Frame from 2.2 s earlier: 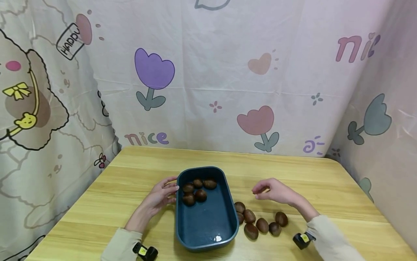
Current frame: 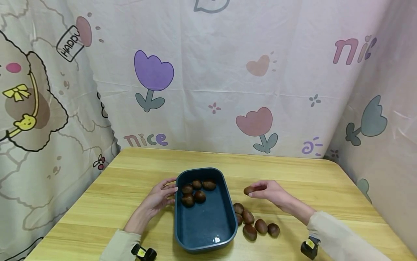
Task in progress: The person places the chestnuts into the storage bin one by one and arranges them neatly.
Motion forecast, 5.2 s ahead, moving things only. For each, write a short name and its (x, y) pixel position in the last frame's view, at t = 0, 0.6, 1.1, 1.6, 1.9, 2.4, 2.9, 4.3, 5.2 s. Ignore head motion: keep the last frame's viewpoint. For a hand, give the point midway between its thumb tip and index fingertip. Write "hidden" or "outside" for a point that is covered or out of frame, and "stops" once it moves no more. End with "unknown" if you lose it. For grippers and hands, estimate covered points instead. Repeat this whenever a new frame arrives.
brown chestnut: (249, 191) (221, 185) (202, 189) (184, 228) (184, 228) (185, 239) (187, 233) (204, 189) (210, 195)
right hand: (246, 193) (219, 187) (201, 190) (201, 191) (191, 215) (188, 244) (187, 237) (200, 189) (201, 186)

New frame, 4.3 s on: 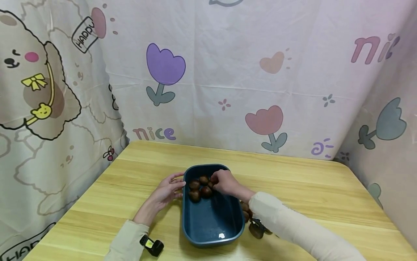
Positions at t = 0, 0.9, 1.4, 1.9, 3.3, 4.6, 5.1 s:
brown chestnut: (244, 207) (244, 207) (244, 207) (245, 206) (245, 187) (201, 163) (196, 172)
right hand: (208, 185) (209, 182) (230, 181) (240, 205) (240, 190) (195, 164) (192, 173)

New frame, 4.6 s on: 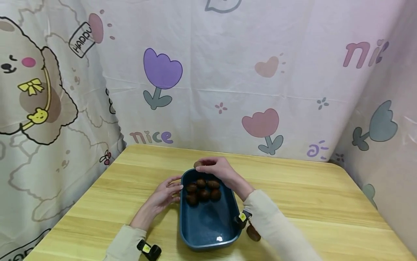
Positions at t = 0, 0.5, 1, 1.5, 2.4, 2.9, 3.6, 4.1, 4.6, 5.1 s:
brown chestnut: (198, 165) (194, 175) (191, 195) (191, 202) (200, 212) (200, 212) (200, 212) (197, 212) (193, 211) (193, 211)
right hand: (192, 167) (189, 176) (188, 196) (187, 204) (188, 204) (186, 207) (198, 200) (193, 217) (192, 211) (213, 184)

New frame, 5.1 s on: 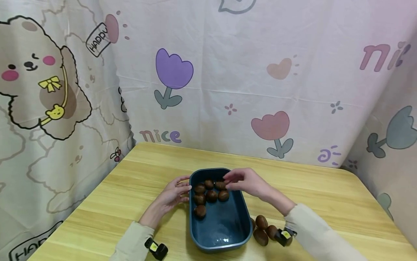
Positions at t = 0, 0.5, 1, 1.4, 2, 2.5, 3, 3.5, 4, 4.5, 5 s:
brown chestnut: (261, 222) (261, 222) (262, 221) (262, 215) (250, 200) (232, 191) (216, 202) (213, 208) stops
right hand: (221, 185) (255, 213) (257, 225) (257, 218) (245, 201) (226, 192) (211, 205) (209, 211) (212, 199) (236, 197) (247, 219)

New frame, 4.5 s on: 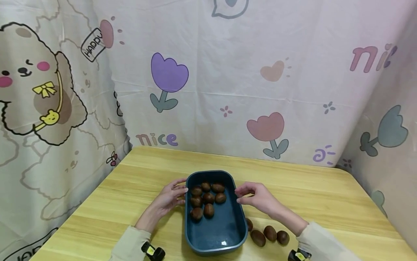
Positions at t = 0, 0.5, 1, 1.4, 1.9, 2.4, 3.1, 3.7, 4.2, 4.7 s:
brown chestnut: (250, 225) (250, 225) (250, 223) (251, 218) (249, 201) (242, 193) (229, 193) (217, 202) (219, 205) hidden
right hand: (232, 198) (244, 220) (241, 229) (245, 222) (245, 202) (238, 193) (223, 194) (211, 204) (211, 208) unknown

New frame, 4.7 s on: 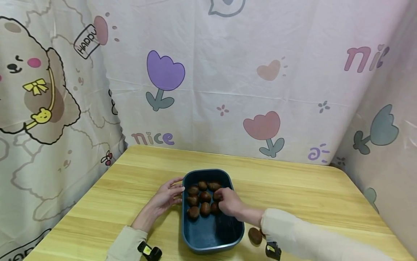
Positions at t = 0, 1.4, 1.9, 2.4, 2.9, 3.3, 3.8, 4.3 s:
brown chestnut: (266, 231) (266, 231) (266, 229) (263, 216) (239, 205) (225, 206) (208, 218) (198, 226)

